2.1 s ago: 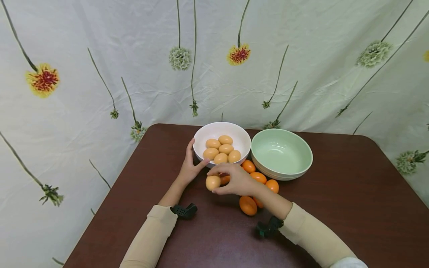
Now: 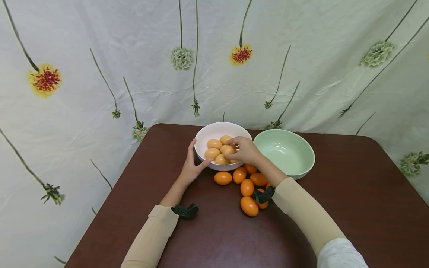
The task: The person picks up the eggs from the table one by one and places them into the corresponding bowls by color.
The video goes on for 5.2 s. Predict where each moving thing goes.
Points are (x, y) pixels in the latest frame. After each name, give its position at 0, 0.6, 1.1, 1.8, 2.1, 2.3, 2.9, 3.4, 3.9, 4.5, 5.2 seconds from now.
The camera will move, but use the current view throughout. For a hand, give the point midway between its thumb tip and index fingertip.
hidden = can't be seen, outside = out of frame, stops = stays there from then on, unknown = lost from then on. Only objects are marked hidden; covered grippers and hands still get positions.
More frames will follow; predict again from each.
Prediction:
right hand: (218, 150) (214, 155) (213, 159) (213, 158) (216, 155) (222, 151) (241, 144) (261, 143) (282, 145) (299, 149) (297, 155)

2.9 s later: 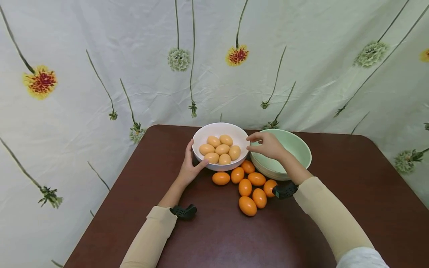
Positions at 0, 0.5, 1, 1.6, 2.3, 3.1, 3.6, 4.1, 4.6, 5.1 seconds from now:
right hand: (239, 144) (258, 143) (279, 145) (296, 149) (294, 154) stops

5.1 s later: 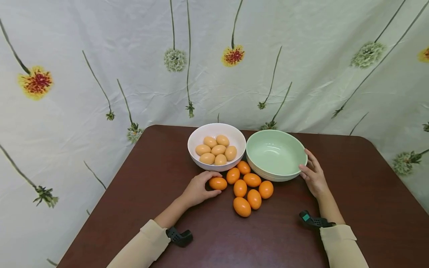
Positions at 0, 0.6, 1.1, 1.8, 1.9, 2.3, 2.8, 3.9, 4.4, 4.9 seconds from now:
orange egg: (218, 183) (219, 181) (228, 174) (238, 160) (239, 159) (252, 156) (269, 154) (282, 158) (283, 163) (282, 166)
left hand: (213, 184) (214, 182) (223, 176) (232, 161) (234, 159) (246, 156) (263, 155) (276, 159) (276, 164) (275, 167)

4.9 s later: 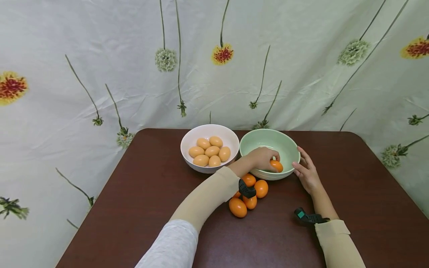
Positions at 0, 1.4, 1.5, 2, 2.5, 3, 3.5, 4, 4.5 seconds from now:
left hand: (269, 166) (270, 159) (268, 159) (259, 163) (250, 173) (239, 187) (232, 201) (232, 212) (232, 215)

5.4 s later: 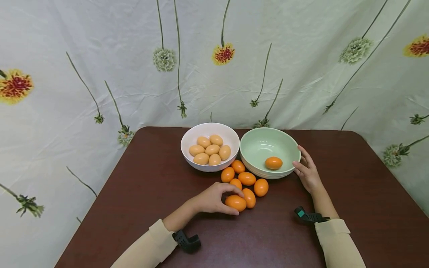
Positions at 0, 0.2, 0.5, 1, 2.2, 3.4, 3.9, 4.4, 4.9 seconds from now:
orange egg: (235, 203) (236, 197) (237, 186) (243, 172) (259, 153) (270, 165) (269, 167) (269, 165) (262, 159)
left hand: (233, 205) (233, 199) (234, 187) (239, 173) (256, 154) (265, 166) (262, 167) (265, 166) (262, 161)

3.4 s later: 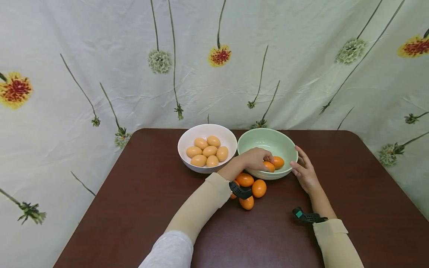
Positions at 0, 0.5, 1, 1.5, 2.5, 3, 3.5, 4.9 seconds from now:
orange egg: (267, 167) (266, 168) (266, 167) (259, 161) stops
orange egg: (247, 201) (247, 201) (247, 201) (247, 201) (247, 201) (247, 201) (248, 200) (252, 185)
left hand: (263, 167) (260, 168) (263, 167) (259, 162) (249, 182) (244, 196) (241, 202) (247, 187)

